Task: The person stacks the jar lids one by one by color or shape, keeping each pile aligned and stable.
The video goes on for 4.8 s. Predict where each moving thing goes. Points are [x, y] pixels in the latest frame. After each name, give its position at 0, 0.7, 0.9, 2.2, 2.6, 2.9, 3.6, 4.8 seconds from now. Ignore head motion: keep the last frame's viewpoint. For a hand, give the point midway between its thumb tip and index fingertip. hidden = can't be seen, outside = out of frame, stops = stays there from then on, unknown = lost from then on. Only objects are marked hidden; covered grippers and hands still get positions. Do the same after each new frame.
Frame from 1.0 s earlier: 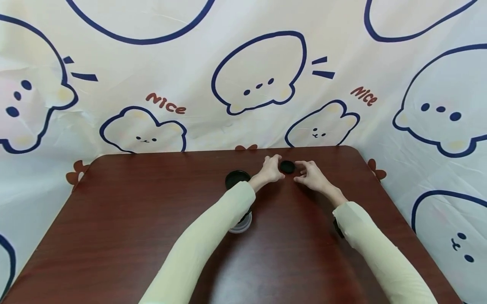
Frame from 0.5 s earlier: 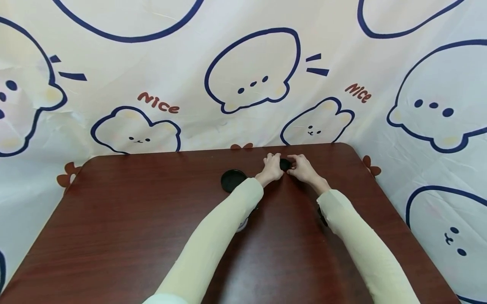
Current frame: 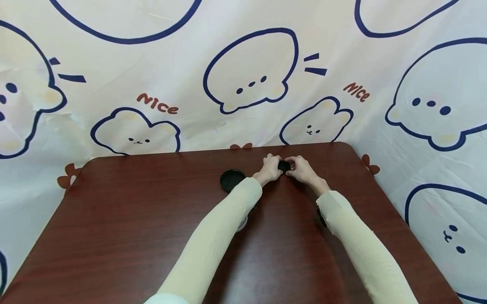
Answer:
small black jar lid: [284, 165] [282, 169] [281, 169] [259, 169] [253, 170] [244, 172] [232, 175] [232, 179]
left hand: [278, 165] [276, 168] [274, 169] [252, 169] [246, 170] [238, 173] [226, 176] [225, 179]
right hand: [281, 167] [279, 169] [277, 170] [256, 169] [251, 170] [242, 172] [230, 176] [229, 178]

